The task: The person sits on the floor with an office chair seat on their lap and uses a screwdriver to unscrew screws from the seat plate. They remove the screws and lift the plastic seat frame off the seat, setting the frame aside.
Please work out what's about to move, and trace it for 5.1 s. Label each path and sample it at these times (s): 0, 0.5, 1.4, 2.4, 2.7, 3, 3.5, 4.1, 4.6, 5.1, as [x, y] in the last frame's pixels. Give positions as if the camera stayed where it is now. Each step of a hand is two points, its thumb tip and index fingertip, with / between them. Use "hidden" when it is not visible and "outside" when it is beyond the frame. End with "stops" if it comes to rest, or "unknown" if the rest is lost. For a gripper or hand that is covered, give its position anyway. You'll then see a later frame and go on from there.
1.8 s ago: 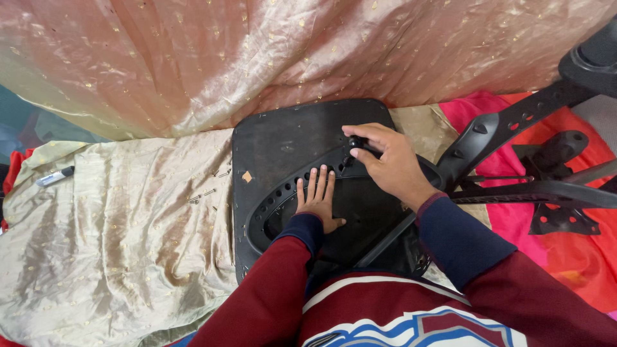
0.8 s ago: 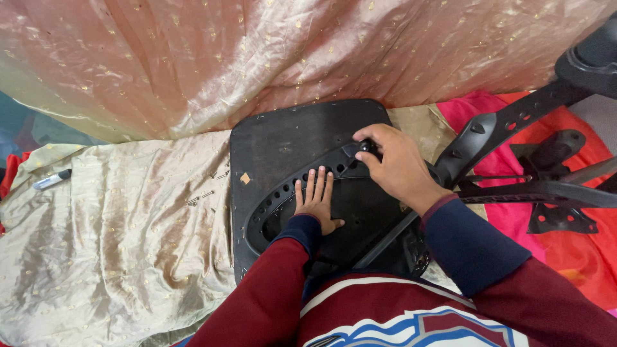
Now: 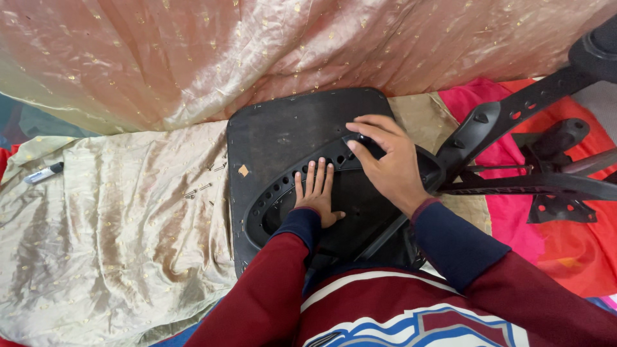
black-handled screwdriver: [359, 141] [349, 144] [361, 159] [361, 147] [366, 146] [354, 146] [362, 149] [355, 150] [346, 142] [358, 141]
left hand: [343, 215]/[328, 164] [350, 161]/[349, 153] [353, 173]/[355, 162] [356, 167]/[353, 159] [357, 170]/[345, 164] [348, 163]/[349, 152] [353, 170]/[348, 161] [356, 172]/[343, 165] [354, 168]/[343, 160] [353, 166]/[353, 157]
right hand: [353, 144]/[350, 125] [355, 147]/[345, 123] [349, 148]/[354, 118] [372, 125]/[374, 124] [374, 131]/[374, 127] [365, 132]/[365, 126] [366, 132]/[364, 125] [359, 136]/[361, 127] [348, 151]/[357, 125] [355, 143]/[363, 121]

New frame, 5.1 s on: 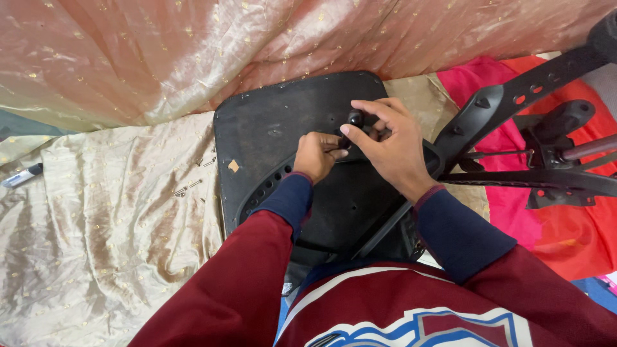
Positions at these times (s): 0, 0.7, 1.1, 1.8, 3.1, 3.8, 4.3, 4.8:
black-handled screwdriver: [351, 127] [356, 129] [356, 128] [361, 126] [365, 123] [361, 123] [357, 123] [363, 125]

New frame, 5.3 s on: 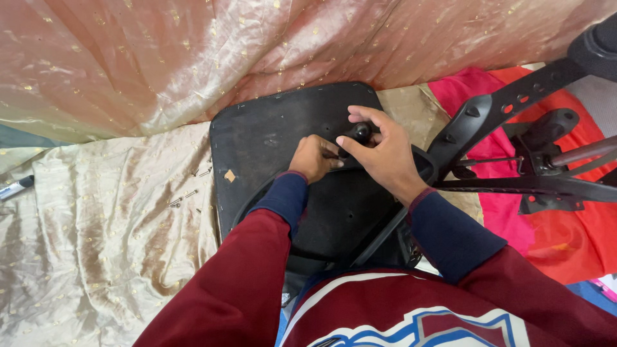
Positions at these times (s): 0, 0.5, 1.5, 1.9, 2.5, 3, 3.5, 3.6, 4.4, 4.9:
black-handled screwdriver: [355, 136] [349, 135] [346, 132] [357, 133] [344, 130] [344, 129] [346, 179] [355, 193] [370, 229] [368, 200]
left hand: [343, 164]/[341, 151] [344, 164]/[344, 152] [340, 162]/[345, 153] [342, 161]/[343, 150] [342, 168]/[332, 130] [345, 165]/[345, 138] [338, 161]/[335, 150] [340, 161]/[336, 152] [329, 168]/[332, 166] [335, 174]/[330, 162]
right hand: [340, 141]/[350, 108] [342, 142]/[349, 112] [342, 145]/[349, 115] [343, 142]/[352, 110] [340, 146]/[348, 116] [337, 143]/[345, 112] [340, 152]/[351, 118] [358, 160]/[372, 139] [380, 214]/[370, 196] [377, 208]/[377, 192]

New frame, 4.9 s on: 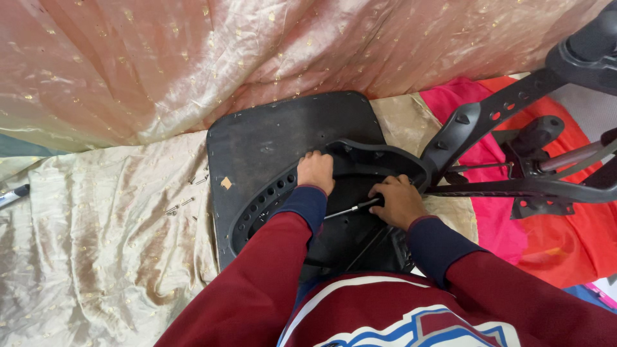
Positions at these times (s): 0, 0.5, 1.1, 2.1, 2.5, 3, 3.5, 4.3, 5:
black-handled screwdriver: [363, 204] [362, 206] [361, 205] [362, 204] [361, 204] [363, 196] [374, 186] [417, 172] [402, 159]
left hand: [331, 180]/[326, 167] [332, 181]/[326, 168] [327, 169]/[331, 164] [330, 166]/[332, 164] [331, 189]/[321, 179] [287, 213]/[281, 211] [282, 216]/[279, 217] [303, 217]/[302, 218] [326, 235]/[315, 232]
right hand: [373, 213]/[372, 196] [375, 212]/[372, 196] [375, 211]/[371, 196] [374, 211]/[372, 195] [375, 210]/[372, 195] [373, 202]/[373, 188] [380, 193]/[385, 181] [415, 175]/[424, 162] [395, 157]/[412, 145]

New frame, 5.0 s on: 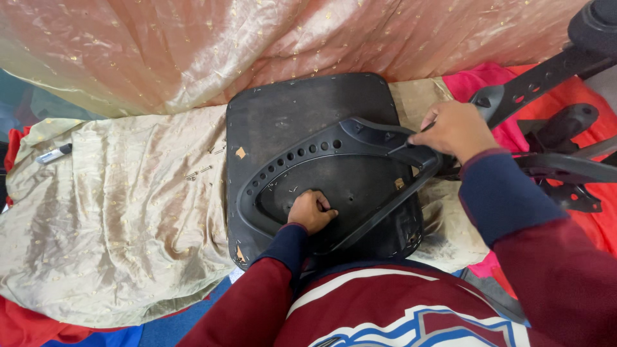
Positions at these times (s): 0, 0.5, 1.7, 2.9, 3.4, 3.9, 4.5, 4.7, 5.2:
black-handled screwdriver: [416, 138] [403, 116] [412, 133] [412, 122] [412, 121] [417, 118] [415, 123] [418, 116] [419, 118]
right hand: [410, 138]/[430, 126] [402, 128]/[406, 113] [420, 114]/[436, 113] [419, 107]/[429, 82] [423, 105]/[426, 87] [429, 105]/[433, 88] [424, 102]/[431, 93] [431, 103]/[434, 88] [430, 105]/[436, 90]

